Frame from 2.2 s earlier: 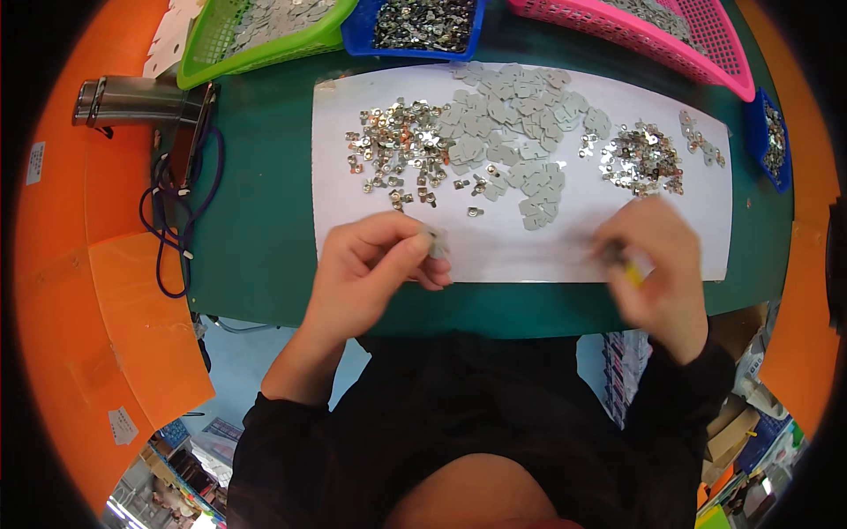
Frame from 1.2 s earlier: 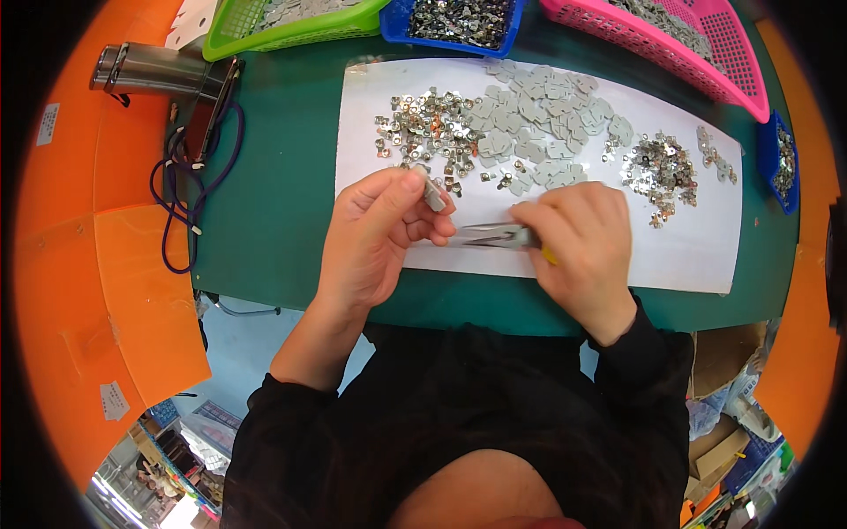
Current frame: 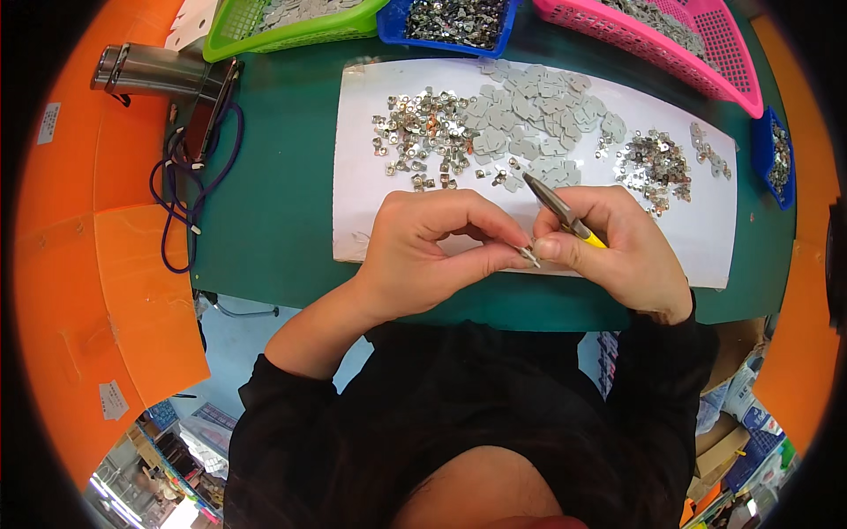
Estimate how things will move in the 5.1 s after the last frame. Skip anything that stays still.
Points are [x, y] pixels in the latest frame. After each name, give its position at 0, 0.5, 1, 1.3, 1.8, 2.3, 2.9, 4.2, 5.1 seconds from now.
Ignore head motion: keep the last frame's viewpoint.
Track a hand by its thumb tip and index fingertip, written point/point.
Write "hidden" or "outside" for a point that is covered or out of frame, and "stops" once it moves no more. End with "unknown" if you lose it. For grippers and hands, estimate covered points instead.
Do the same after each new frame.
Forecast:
yellow-handled needle-nose pliers: [566, 217] [562, 210] [551, 216] [557, 198] [617, 166] [537, 202] [545, 196] [543, 212] [563, 283]
small flat grey plate: [528, 255] [531, 247] [523, 256] [524, 246] [489, 208] [459, 182] [459, 179] [456, 173] [515, 231]
left hand: [505, 255]/[513, 233] [510, 248]/[517, 228] [507, 254]/[508, 237] [506, 244]/[506, 234] [480, 208]/[479, 196] [453, 184]/[450, 164] [453, 181]/[452, 164] [450, 175]/[448, 156] [491, 211]/[502, 214]
right hand: [534, 249]/[548, 250] [532, 242]/[545, 252] [531, 258]/[544, 257] [524, 236]/[534, 243] [570, 183]/[567, 180] [544, 204]/[544, 188] [545, 202]/[541, 182] [541, 219]/[534, 200] [549, 228]/[543, 220]

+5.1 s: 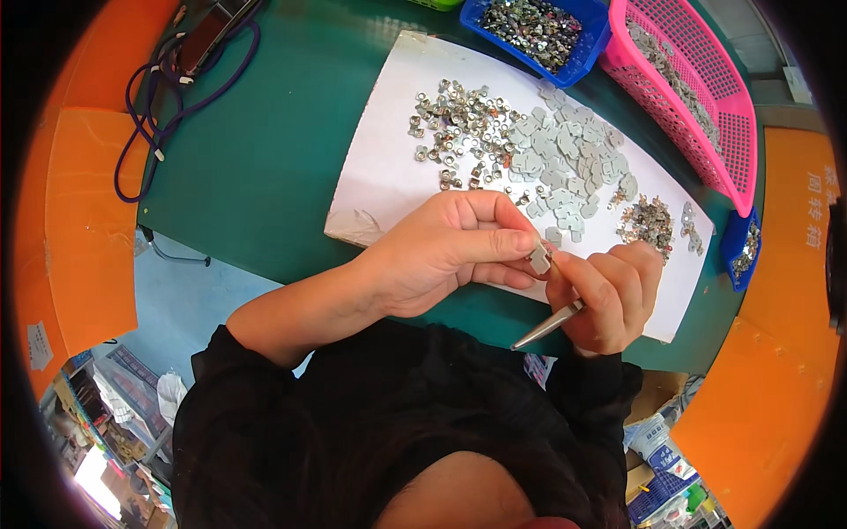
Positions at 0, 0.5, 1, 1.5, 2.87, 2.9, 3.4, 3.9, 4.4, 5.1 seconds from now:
yellow-handled needle-nose pliers: [564, 315] [578, 313] [571, 332] [571, 332] [568, 291] [567, 291] [565, 282] [564, 280] [573, 262] [591, 268]
small flat grey plate: [539, 258] [536, 261] [533, 287] [529, 292] [522, 284] [521, 284] [522, 274] [527, 251] [526, 232] [541, 235]
left hand: [523, 233]/[528, 238] [521, 242]/[522, 241] [514, 284]/[515, 274] [514, 289]/[520, 283] [503, 274]/[515, 272] [504, 274]/[513, 272] [501, 257]/[518, 262] [513, 246]/[529, 223] [525, 232]/[532, 204] [536, 233]/[531, 210]
right hand: [559, 261]/[566, 256] [538, 269]/[563, 256] [542, 279]/[557, 276] [536, 281]/[552, 281] [563, 297]/[585, 248] [564, 296]/[586, 247] [563, 289]/[581, 249] [553, 296]/[561, 274] [575, 271]/[592, 234] [599, 270]/[607, 235]

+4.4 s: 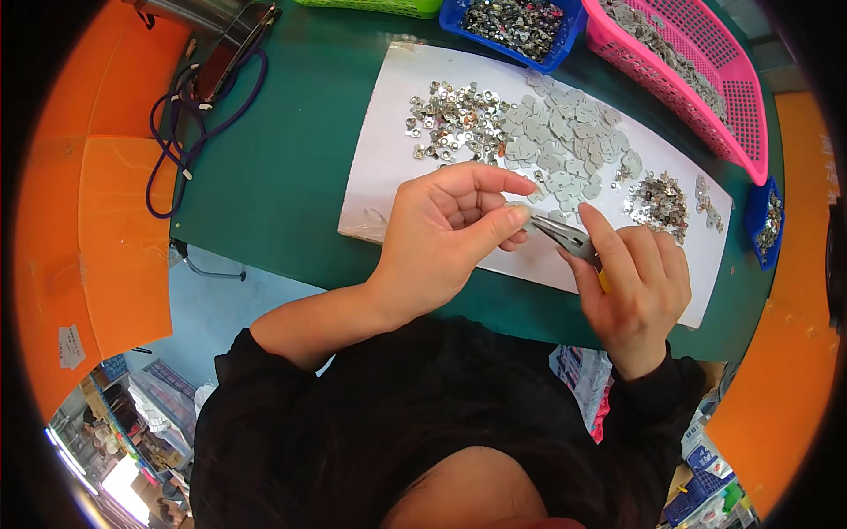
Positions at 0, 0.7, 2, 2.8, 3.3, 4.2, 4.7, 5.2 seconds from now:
yellow-handled needle-nose pliers: [578, 243] [595, 247] [567, 265] [567, 265] [562, 264] [571, 253] [703, 254] [739, 297]
small flat grey plate: [523, 216] [536, 216] [536, 235] [533, 233] [529, 231] [540, 216] hidden hidden
left hand: [521, 215]/[528, 188] [530, 214]/[523, 193] [521, 239]/[518, 220] [523, 237]/[510, 220] [524, 235]/[506, 218] [534, 217]/[524, 185] [514, 132]/[516, 94] [414, 58]/[442, 53]
right hand: [584, 254]/[592, 213] [604, 249]/[606, 211] [558, 283]/[572, 288] [551, 280]/[574, 291] [547, 281]/[567, 292] [566, 267]/[584, 269] [700, 257]/[701, 274] [735, 283]/[728, 275]

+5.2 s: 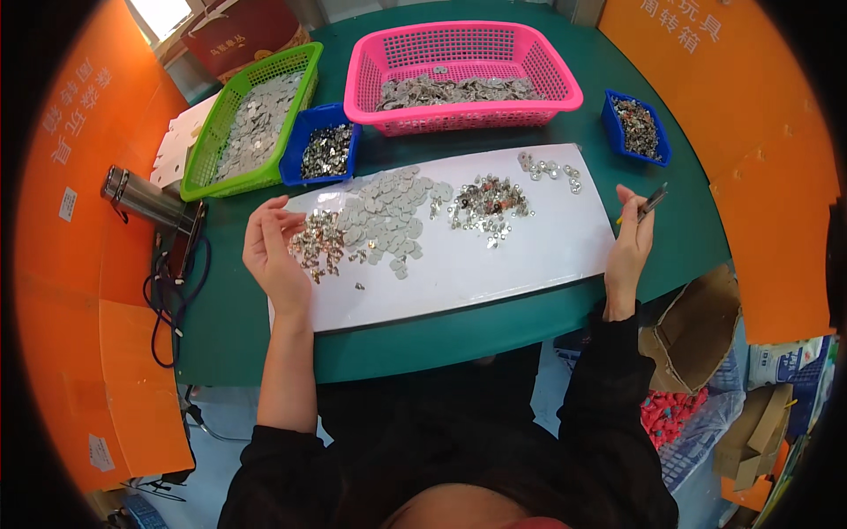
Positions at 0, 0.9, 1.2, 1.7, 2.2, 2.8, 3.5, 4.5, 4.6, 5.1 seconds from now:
yellow-handled needle-nose pliers: [647, 206] [621, 217] [571, 230] [600, 227] [478, 209] [408, 232] [460, 216] [414, 235] [405, 242] [402, 262]
small flat grey plate: hidden hidden hidden hidden hidden [347, 230] [373, 242] [388, 267] [387, 269] [378, 275]
left hand: [264, 212]/[281, 201] [288, 197]/[305, 199] [295, 204]/[313, 203] [295, 214]/[301, 218] [351, 162]/[353, 152] [335, 245]/[336, 232] [367, 244]/[380, 230] [384, 276]/[371, 243] [386, 276]/[370, 242] [378, 272]/[371, 235]
right hand: [630, 200]/[622, 201] [606, 214]/[600, 205] [566, 230]/[571, 214] [573, 219]/[573, 218] [466, 215]/[462, 202] [426, 237]/[412, 219] [468, 221]/[454, 205] [399, 248]/[410, 242] [397, 252]/[406, 243] [407, 268]/[400, 249]

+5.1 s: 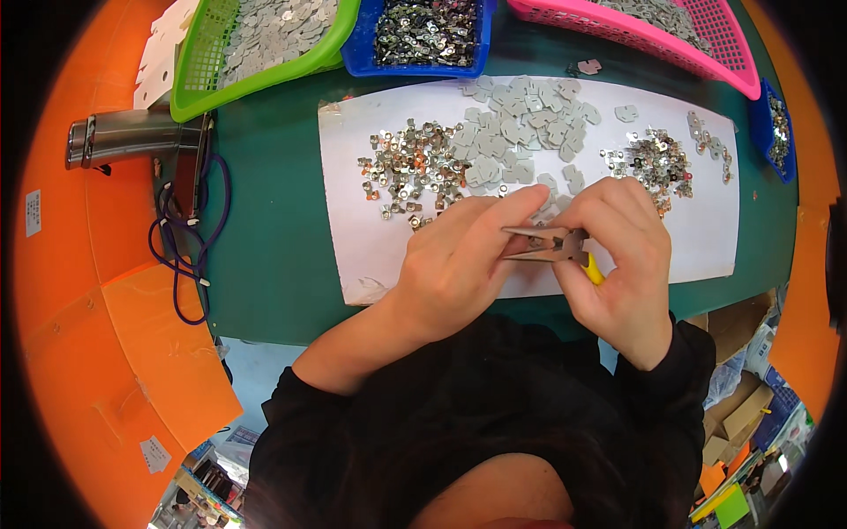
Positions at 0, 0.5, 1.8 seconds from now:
yellow-handled needle-nose pliers: [566, 245] [576, 243] [600, 269]
small flat grey plate: [527, 253] [530, 251] [553, 260]
small shiny metal clip: [535, 241] [548, 242] [560, 253]
left hand: [516, 236]/[530, 198] [515, 260]/[507, 259] [531, 255]/[551, 232]
right hand: [567, 248]/[574, 231] [584, 251]/[593, 230] [582, 265]/[578, 240]

